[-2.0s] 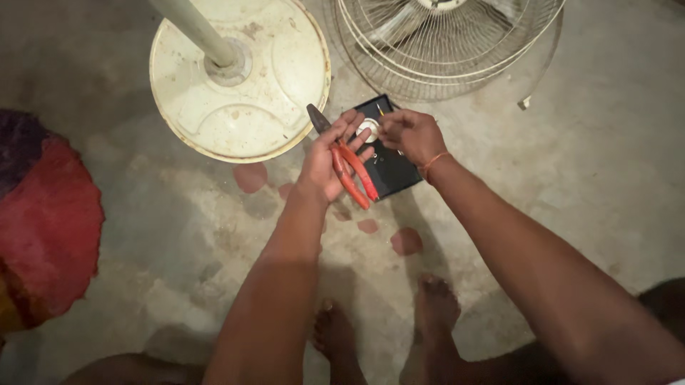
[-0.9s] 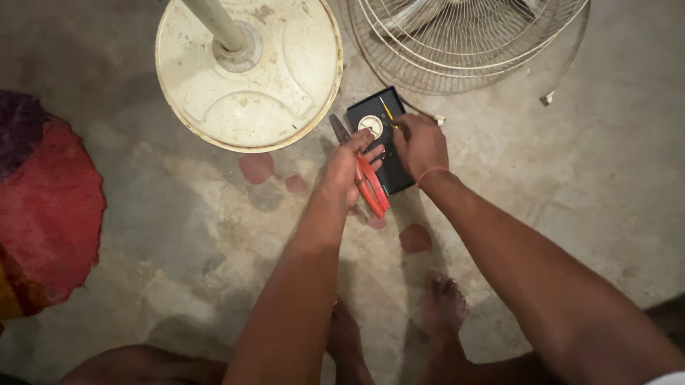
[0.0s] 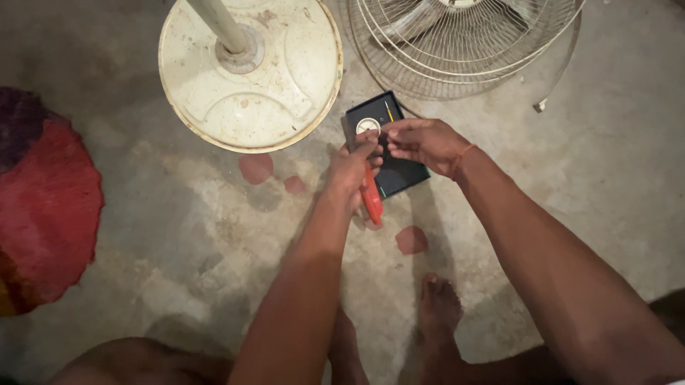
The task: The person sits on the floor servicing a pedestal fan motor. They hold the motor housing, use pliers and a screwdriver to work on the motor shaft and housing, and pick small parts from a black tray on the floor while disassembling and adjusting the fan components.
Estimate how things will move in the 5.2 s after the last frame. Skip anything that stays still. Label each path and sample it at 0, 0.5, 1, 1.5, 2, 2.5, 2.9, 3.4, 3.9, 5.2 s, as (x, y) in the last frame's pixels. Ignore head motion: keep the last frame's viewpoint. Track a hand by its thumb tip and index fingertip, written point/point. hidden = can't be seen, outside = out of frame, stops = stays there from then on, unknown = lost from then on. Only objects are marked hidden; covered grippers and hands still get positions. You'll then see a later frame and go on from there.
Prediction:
red-handled pliers: (364, 174) (356, 175) (355, 177) (370, 174) (368, 178) (376, 190) (377, 195) (372, 194) (368, 197) (386, 207)
small metal nut: hidden (385, 155) (396, 146) (410, 135) (420, 129) (419, 143) (420, 159) hidden hidden hidden
left hand: (373, 142)/(374, 137) (366, 146)/(369, 140) (377, 154)/(377, 152) (376, 144)/(378, 137) (373, 146)/(373, 140) (384, 157)/(386, 156) (388, 167)/(386, 164) (390, 172)/(390, 164) (384, 172)/(384, 171) (402, 176)/(400, 169)
right hand: (396, 132)/(387, 131) (397, 142)/(392, 137) (388, 152)/(389, 146) (450, 114)/(405, 123) (504, 105)/(415, 115) (489, 112)/(413, 129) (433, 141)/(410, 148) (405, 172)/(402, 165) (404, 165)/(402, 160) (428, 164)/(414, 158)

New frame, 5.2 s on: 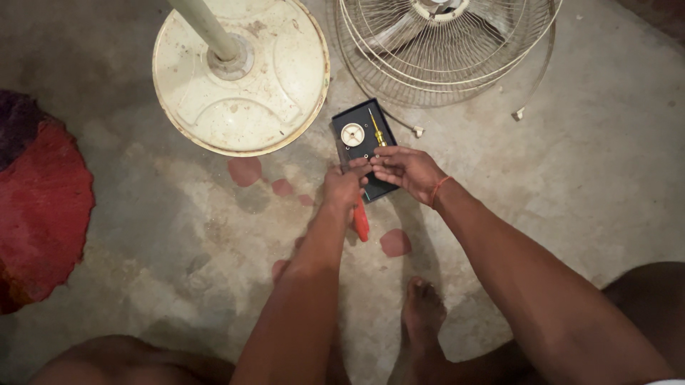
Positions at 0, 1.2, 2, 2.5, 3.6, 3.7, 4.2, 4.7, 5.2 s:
red-handled pliers: (354, 196) (344, 197) (348, 200) (347, 201) (346, 200) (346, 200) (343, 204) (345, 202) (352, 207)
left hand: (367, 168)/(366, 162) (348, 170)/(351, 165) (352, 175)/(355, 168) (352, 174)/(355, 168) (349, 174)/(354, 168) (348, 173)/(354, 168) (345, 176)/(349, 172) (353, 176)/(353, 168) (364, 178)/(363, 180)
right hand: (388, 156)/(377, 152) (392, 158)/(387, 153) (392, 163)/(383, 163) (391, 152)/(379, 166) (403, 155)/(391, 154) (402, 157)/(389, 153) (375, 176)/(385, 165) (373, 170)/(380, 165) (369, 186)/(368, 184)

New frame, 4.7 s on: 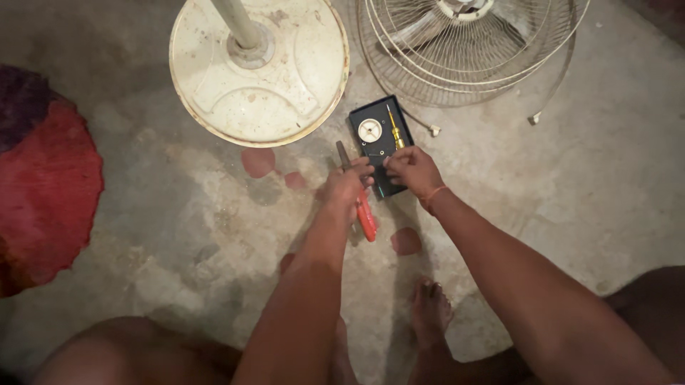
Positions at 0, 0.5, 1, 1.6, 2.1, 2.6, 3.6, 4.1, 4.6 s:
red-handled pliers: (358, 192) (364, 198) (360, 193) (349, 194) (353, 190) (353, 191) (357, 184) (361, 179) (366, 170)
small metal nut: hidden hidden (396, 160) hidden hidden hidden (399, 147) (401, 135) (415, 126)
left hand: (367, 167)/(366, 160) (378, 171)/(376, 172) (376, 171)/(373, 165) (362, 172)/(361, 170) (365, 166)/(363, 163) (366, 168)/(365, 163) (370, 158)/(367, 156) (372, 147)/(371, 146) (373, 134)/(376, 139)
right hand: (386, 162)/(393, 158) (382, 178)/(380, 176) (444, 135)/(391, 146) (383, 159)/(381, 149) (396, 143)/(396, 139) (389, 158)/(392, 156) (448, 115)/(391, 133) (457, 102)/(391, 120) (428, 115)/(407, 108)

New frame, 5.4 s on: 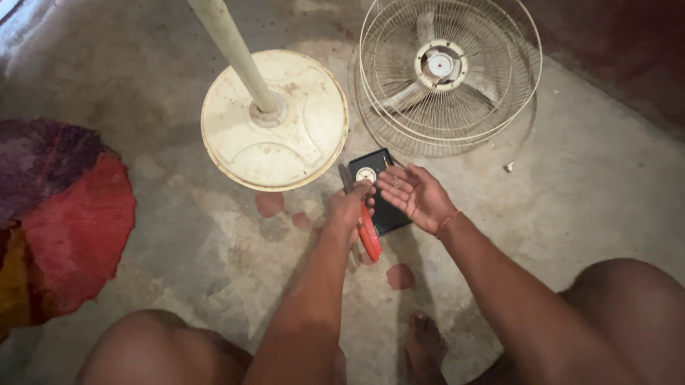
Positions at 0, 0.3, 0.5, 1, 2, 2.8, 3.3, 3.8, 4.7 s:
red-handled pliers: (362, 214) (361, 202) (369, 194) hidden hidden hidden hidden hidden hidden
small metal nut: (395, 181) (392, 162) (406, 138) hidden hidden hidden hidden hidden hidden
left hand: (370, 179)/(371, 180) (370, 159)/(374, 160) (377, 140)/(380, 140) unknown
right hand: (410, 161)/(386, 166) (429, 128)/(378, 148) (462, 96)/(391, 123) unknown

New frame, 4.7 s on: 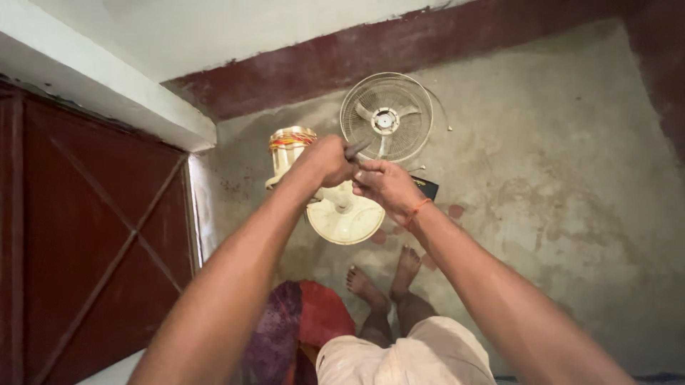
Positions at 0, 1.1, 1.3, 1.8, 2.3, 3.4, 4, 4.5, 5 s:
red-handled pliers: (347, 155) (312, 154) (321, 155) (331, 146) (349, 236) (367, 196) stops
left hand: (355, 172)/(350, 163) (316, 174)/(307, 160) (328, 172)/(318, 157) (345, 157)/(327, 156) (344, 197)/(352, 206) (341, 180)/(338, 178) stops
right hand: (359, 174)/(354, 171) (315, 182)/(314, 173) (323, 181)/(324, 171) (339, 169)/(336, 159) (352, 168)/(347, 164) (353, 163)/(351, 167) (338, 161)/(333, 161) (338, 165)/(335, 164) (340, 167)/(340, 167)

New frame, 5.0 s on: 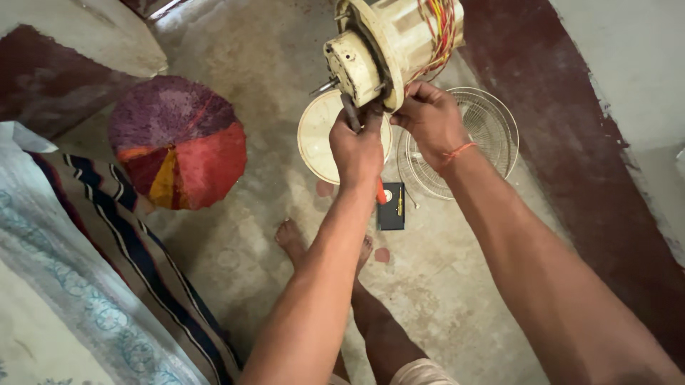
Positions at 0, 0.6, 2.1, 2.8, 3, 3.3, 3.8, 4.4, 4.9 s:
red-handled pliers: (364, 148) (363, 148) (327, 209) (314, 211) (318, 217) (325, 220) (331, 213) (357, 172) (368, 165)
left hand: (378, 105)/(373, 104) (375, 102)/(373, 103) (330, 147)/(351, 145) (347, 173)/(339, 168) (346, 171)/(345, 171) (352, 174)/(359, 170) (352, 164)/(358, 162) (355, 126)/(361, 123) (362, 115)/(369, 111)
right hand: (397, 98)/(397, 98) (404, 108)/(389, 101) (493, 153)/(389, 124) (356, 178)/(347, 151) (368, 170)/(368, 144) (366, 170)/(371, 136) (360, 163)/(367, 129) (378, 121)/(374, 106) (385, 115)/(375, 104)

